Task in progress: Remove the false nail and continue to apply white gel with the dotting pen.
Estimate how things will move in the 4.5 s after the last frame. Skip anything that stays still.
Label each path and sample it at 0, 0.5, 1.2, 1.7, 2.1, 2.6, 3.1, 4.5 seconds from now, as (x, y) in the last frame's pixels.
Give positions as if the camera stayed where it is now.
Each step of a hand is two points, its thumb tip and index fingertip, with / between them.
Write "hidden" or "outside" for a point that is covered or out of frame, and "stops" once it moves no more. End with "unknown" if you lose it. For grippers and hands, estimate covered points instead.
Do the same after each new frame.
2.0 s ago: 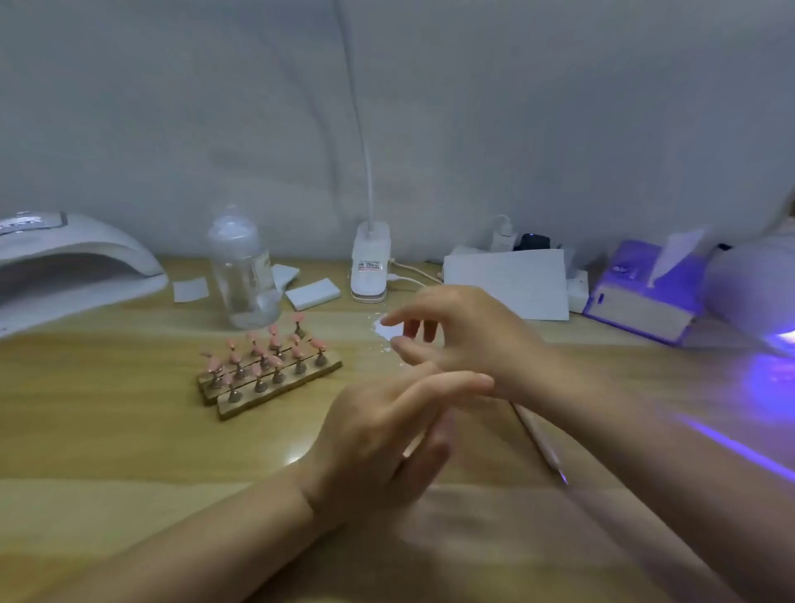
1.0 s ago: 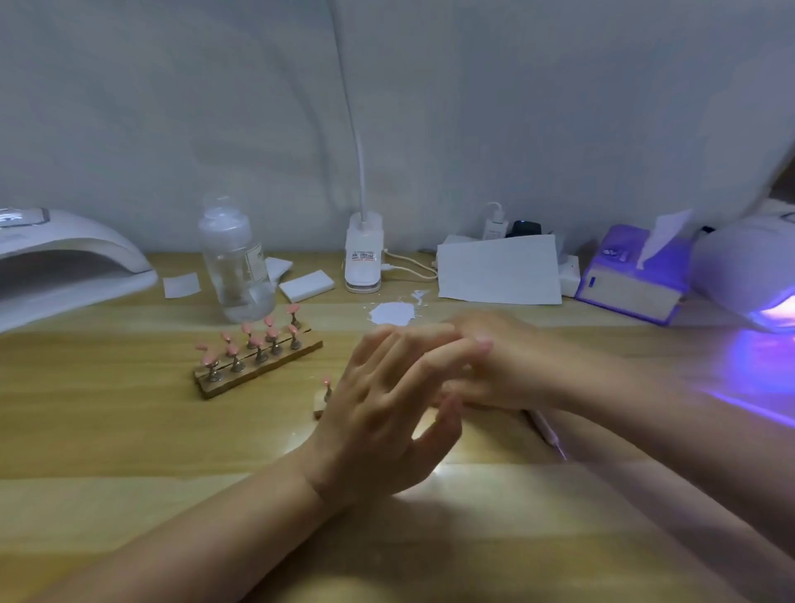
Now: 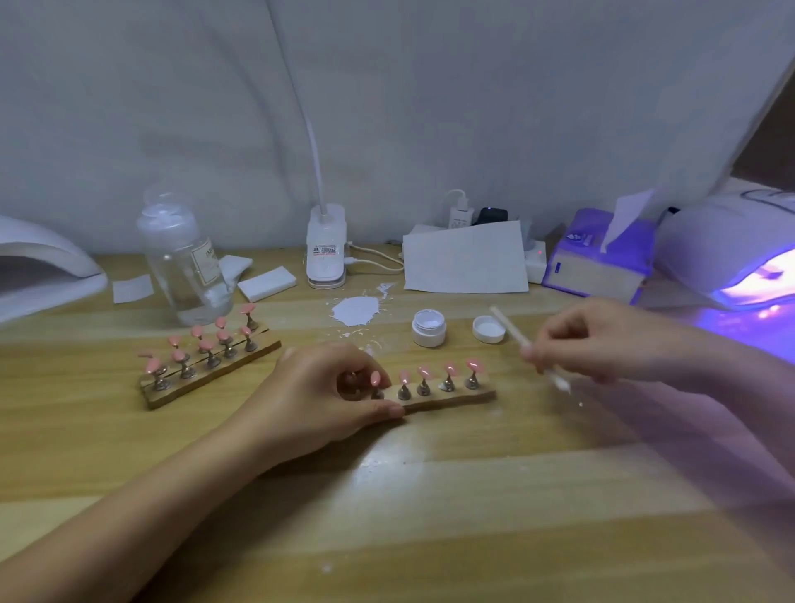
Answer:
wooden nail holder strip: (430, 398) (452, 380) stops
white dotting pen: (532, 349) (560, 260) (464, 275) (462, 273) (458, 277) (479, 255) (586, 297) (583, 365)
pink false nail on metal stand: (375, 382) (400, 357) (401, 356) (399, 355) (399, 354) (399, 354) (422, 347) (477, 399)
pink false nail on metal stand: (404, 384) (425, 362) stops
left hand: (409, 412)/(395, 388) (435, 382)/(416, 365) (426, 378)/(424, 355) (427, 377)/(422, 358) (426, 375)/(422, 358) (416, 363)/(423, 352) (435, 359)/(435, 353) (478, 403)/(501, 378)
right hand: (507, 357)/(540, 381) (481, 238)/(518, 277) (415, 279)/(452, 297) (414, 283)/(448, 299) (412, 284)/(449, 299) (415, 252)/(453, 277) (512, 270)/(504, 301) (470, 352)/(507, 387)

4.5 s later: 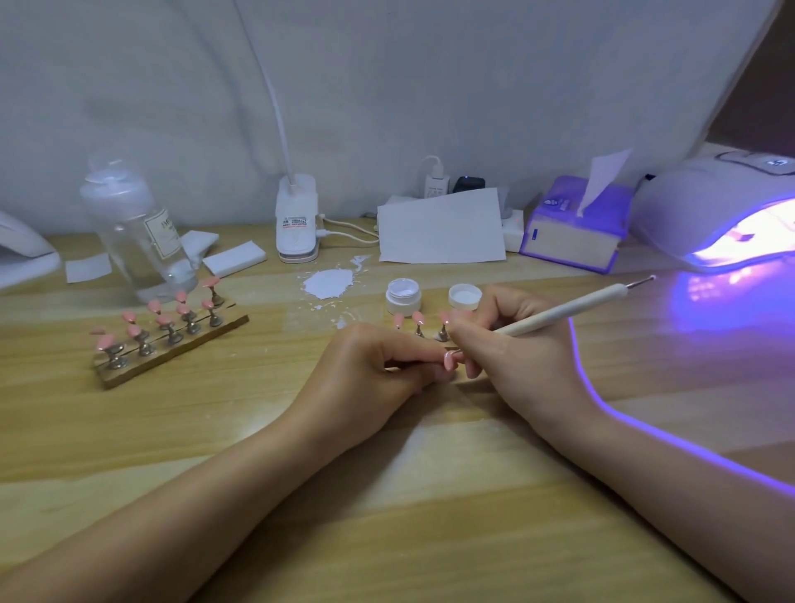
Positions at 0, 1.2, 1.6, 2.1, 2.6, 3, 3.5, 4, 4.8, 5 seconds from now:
left hand: (452, 367)/(473, 339) (453, 368)/(472, 345) (455, 369)/(472, 346) (455, 366)/(474, 340) (454, 366)/(473, 341) (448, 368)/(466, 360) stops

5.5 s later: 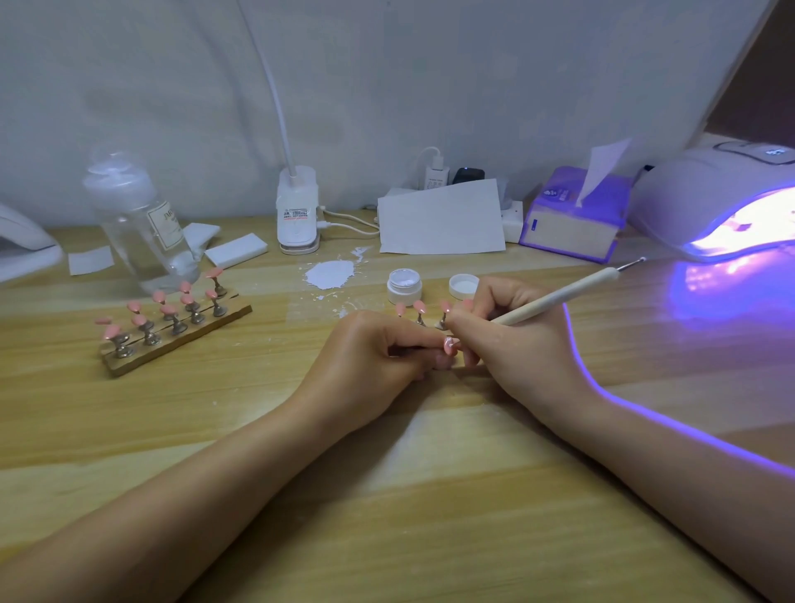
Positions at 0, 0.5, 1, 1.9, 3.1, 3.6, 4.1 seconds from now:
white dotting pen: (549, 300) (549, 299) (592, 308) (556, 314) (551, 314) (568, 328) (559, 318)
left hand: (447, 354)/(463, 348) (447, 353)/(466, 344) (449, 351)/(465, 341) (447, 358)/(466, 343) (448, 357)/(470, 340) (434, 345)/(462, 352) (432, 347)/(455, 365)
right hand: (440, 316)/(479, 336) (445, 313)/(481, 335) (475, 258)/(498, 295) (450, 318)/(496, 329) (449, 319)/(497, 331) (458, 293)/(491, 293) (456, 307)/(499, 325)

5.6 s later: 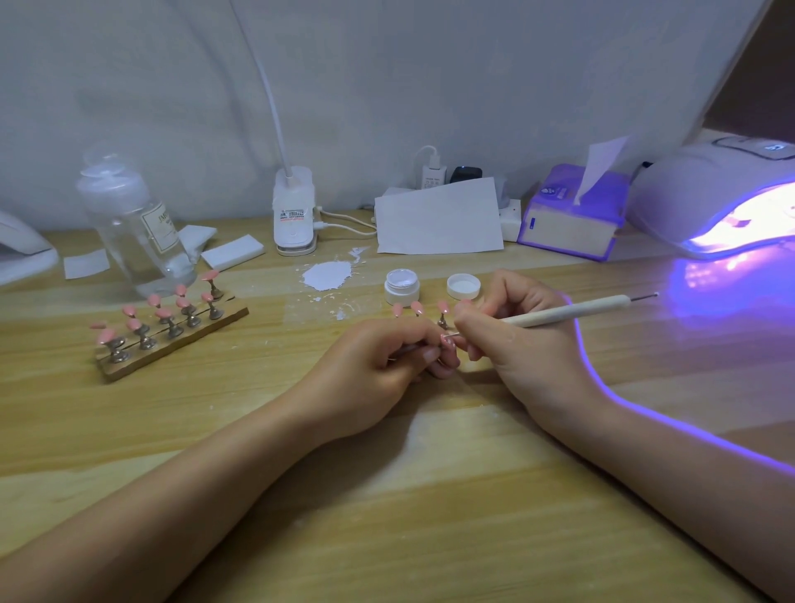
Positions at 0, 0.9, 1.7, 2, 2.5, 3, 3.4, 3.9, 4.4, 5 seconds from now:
white dotting pen: (553, 315) (553, 314) (552, 314) (553, 314) (553, 314) (552, 314) (589, 311) (585, 308) stops
pink false nail on metal stand: (447, 342) (447, 342) (448, 342) (448, 343) (447, 343) (448, 342) (458, 350) (379, 285) (372, 313) (370, 313)
left hand: (432, 348)/(458, 366) (430, 347)/(455, 365) (431, 349)/(452, 367) (429, 350)/(452, 367) (430, 350)/(451, 366) (430, 350)/(451, 366) (443, 355)/(465, 346) (387, 299)/(390, 288) (378, 325)/(378, 320) (408, 328)/(406, 316)
right hand: (449, 311)/(487, 328) (450, 309)/(490, 329) (451, 309)/(489, 331) (452, 308)/(490, 329) (452, 309)/(490, 330) (455, 308)/(491, 330) (481, 271)/(516, 311) (487, 268)/(515, 309) (486, 272)/(516, 311) (480, 273)/(514, 308)

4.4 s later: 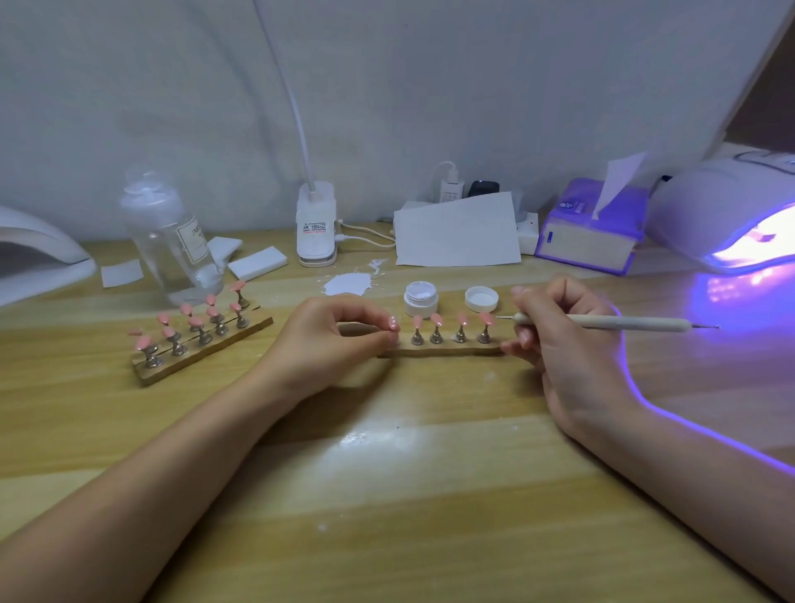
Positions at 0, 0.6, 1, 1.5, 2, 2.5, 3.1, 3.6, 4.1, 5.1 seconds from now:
white dotting pen: (604, 322) (601, 321) (600, 321) (603, 321) (549, 220) (444, 244) (442, 245) (566, 251) (577, 321) (570, 319)
pink false nail on metal stand: (417, 327) (417, 327) (418, 326) (429, 305) (464, 356) (462, 359) (460, 354) (461, 357) stops
left hand: (398, 336)/(399, 331) (427, 339)/(426, 328) (420, 335)/(422, 336) (431, 309)/(435, 307) (465, 369)/(475, 373) (466, 369)/(477, 371) (459, 366)/(478, 364) (452, 366)/(473, 367) (454, 363)/(472, 367) (455, 364)/(480, 362)
right hand: (505, 286)/(535, 325) (499, 287)/(534, 323) (498, 287)/(532, 326) (505, 278)/(538, 325) (449, 202)/(486, 239) (405, 259)/(426, 266) (409, 264)/(430, 266) (489, 189)/(489, 257) (460, 301)/(510, 340) (463, 316)/(492, 344)

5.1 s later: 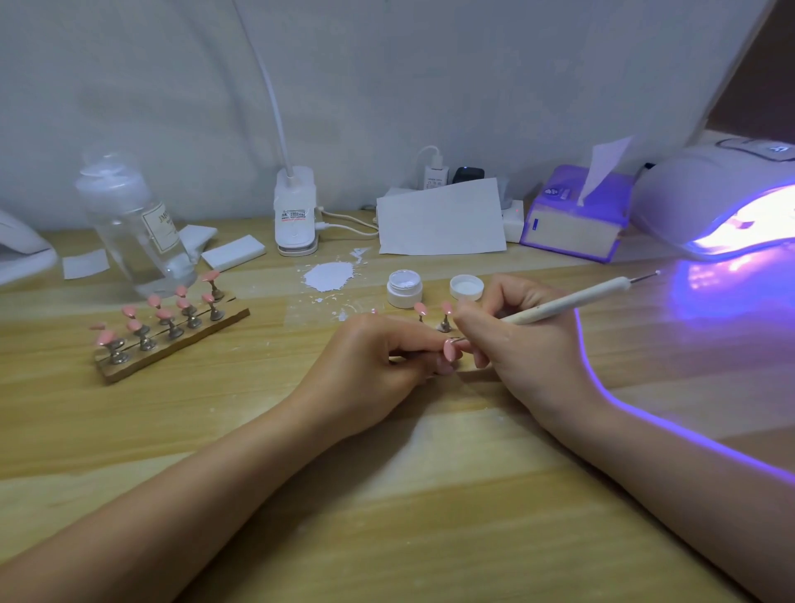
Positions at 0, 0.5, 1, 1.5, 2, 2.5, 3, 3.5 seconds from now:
left hand: (439, 354)/(465, 351) (441, 357)/(466, 354) (441, 356)/(464, 356) (443, 354)/(469, 353) (448, 354)/(474, 347) stops

